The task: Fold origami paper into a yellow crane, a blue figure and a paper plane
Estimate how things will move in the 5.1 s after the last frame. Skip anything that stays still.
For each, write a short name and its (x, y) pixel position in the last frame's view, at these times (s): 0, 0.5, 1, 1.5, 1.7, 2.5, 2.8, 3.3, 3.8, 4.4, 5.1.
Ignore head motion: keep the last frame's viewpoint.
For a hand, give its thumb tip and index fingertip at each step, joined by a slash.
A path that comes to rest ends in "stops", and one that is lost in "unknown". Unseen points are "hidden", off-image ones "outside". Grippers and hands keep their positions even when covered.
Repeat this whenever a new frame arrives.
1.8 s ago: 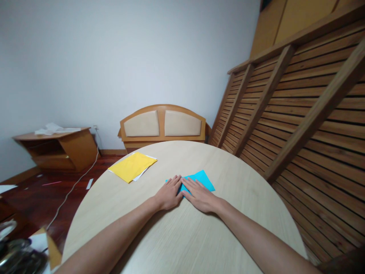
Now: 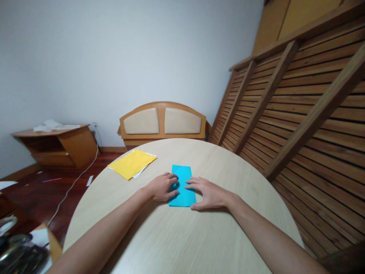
blue origami paper: (182, 185) (183, 184) (184, 182) (185, 181) (186, 180) (188, 177) (188, 177) (189, 177) (191, 177) (191, 176) (189, 179)
left hand: (179, 194)/(180, 185) (181, 204)/(182, 188) (182, 199)/(182, 192) (183, 201)/(184, 194) (182, 197)/(184, 195) (179, 192)/(184, 190) (178, 191)/(182, 191) (178, 183)/(176, 185) (177, 182)/(181, 172) (183, 186)/(187, 182) (184, 186)/(183, 176)
right hand: (192, 212)/(184, 188) (192, 207)/(185, 187) (192, 206)/(186, 185) (192, 201)/(187, 185) (191, 201)/(187, 186) (191, 191)/(189, 185) (191, 190)/(189, 186) (191, 185)/(192, 188) (192, 187)/(186, 182) (188, 198)/(181, 186) (189, 197)/(182, 189)

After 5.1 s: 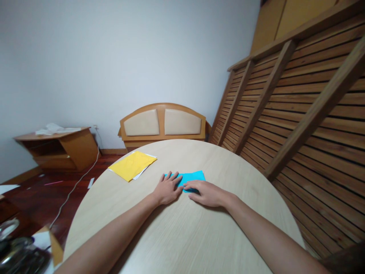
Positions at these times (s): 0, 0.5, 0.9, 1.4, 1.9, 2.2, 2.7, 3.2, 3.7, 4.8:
left hand: (184, 187)/(183, 177) (185, 189)/(180, 175) (182, 190)/(186, 180) (183, 191)/(188, 182) (187, 194)/(189, 186) (185, 190)/(188, 189) (185, 192)/(188, 186) (185, 195)/(192, 189) (187, 195)/(192, 188) (185, 193)/(184, 184)
right hand: (189, 197)/(181, 190) (193, 197)/(189, 181) (194, 196)/(189, 186) (202, 197)/(194, 185) (200, 198)/(193, 184) (200, 195)/(192, 186) (197, 182)/(197, 183) (196, 180)/(193, 174) (189, 192)/(184, 180) (191, 194)/(186, 192)

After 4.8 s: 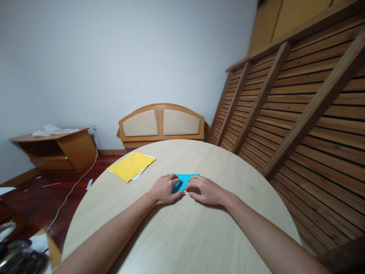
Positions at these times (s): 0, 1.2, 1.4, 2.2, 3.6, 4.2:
blue origami paper: (184, 180) (185, 182) (185, 182) (184, 181) (180, 181) (189, 191)
left hand: (184, 193)/(183, 184) (181, 190)/(183, 187) (181, 188)/(183, 185) (176, 177)/(180, 173) (175, 172)/(174, 166) (187, 177)/(185, 182)
right hand: (190, 194)/(185, 192) (190, 185)/(188, 185) (190, 183)/(191, 186) (191, 177)/(192, 161) (185, 188)/(181, 173) (188, 174)/(189, 178)

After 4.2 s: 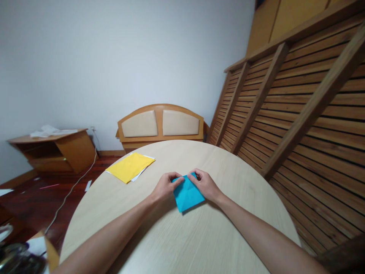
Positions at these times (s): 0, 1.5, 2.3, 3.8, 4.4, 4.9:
blue origami paper: (188, 192) (184, 186) (186, 185) stops
left hand: (186, 178)/(184, 183) (177, 182)/(178, 181) (183, 193)/(186, 188) (183, 194)/(185, 191) (183, 193)/(183, 190) (182, 190)/(184, 189)
right hand: (187, 175)/(188, 178) (187, 201)/(182, 186) (191, 201)/(184, 189) (189, 192)/(187, 194) (189, 183)/(190, 188) (187, 190)/(189, 189)

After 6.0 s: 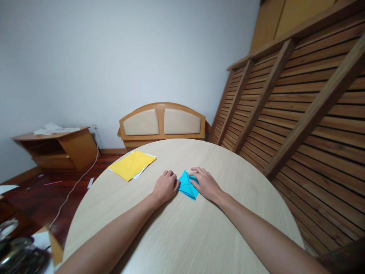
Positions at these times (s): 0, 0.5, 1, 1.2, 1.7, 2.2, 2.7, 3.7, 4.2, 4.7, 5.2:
blue origami paper: (189, 185) (188, 184) (188, 184) (189, 184) (189, 183) (189, 184) (187, 181) (188, 176) (189, 178) (188, 180) (187, 182)
left hand: (180, 181)/(176, 183) (178, 181)/(177, 181) (176, 187)/(187, 184) (179, 189)/(186, 187) (182, 192)/(186, 185) (183, 192)/(186, 185) (183, 193)/(185, 186) (178, 174)/(182, 173) (174, 175)/(183, 174) (181, 174)/(182, 171) (183, 180)/(185, 182)
right hand: (191, 181)/(188, 176) (182, 196)/(180, 180) (184, 201)/(183, 179) (187, 200)/(185, 177) (200, 193)/(193, 180) (203, 185)/(193, 179) (197, 182)/(192, 181) (198, 171)/(196, 171) (200, 173)/(195, 173) (193, 175)/(193, 170) (187, 182)/(187, 182)

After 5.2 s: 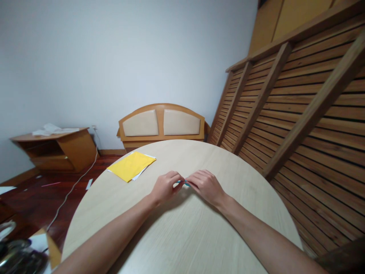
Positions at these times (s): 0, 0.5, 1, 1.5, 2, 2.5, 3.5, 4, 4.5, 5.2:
blue origami paper: (186, 183) (187, 181) (186, 180) (187, 179) (190, 173) (184, 173) stops
left hand: (183, 181)/(184, 182) (179, 179)/(178, 180) (181, 180)/(180, 180) (179, 177)/(180, 177) (184, 176)/(183, 178) (185, 174)/(179, 179) (187, 177)/(187, 171) (187, 178)/(187, 171) (187, 178)/(186, 169) (189, 180)/(185, 165)
right hand: (186, 183)/(186, 183) (190, 181)/(188, 180) (189, 181)/(187, 180) (191, 177)/(191, 171) (187, 179)/(187, 176) (191, 175)/(191, 173) (184, 180)/(185, 172) (184, 182)/(185, 172) (186, 182)/(186, 170) (190, 179)/(182, 169)

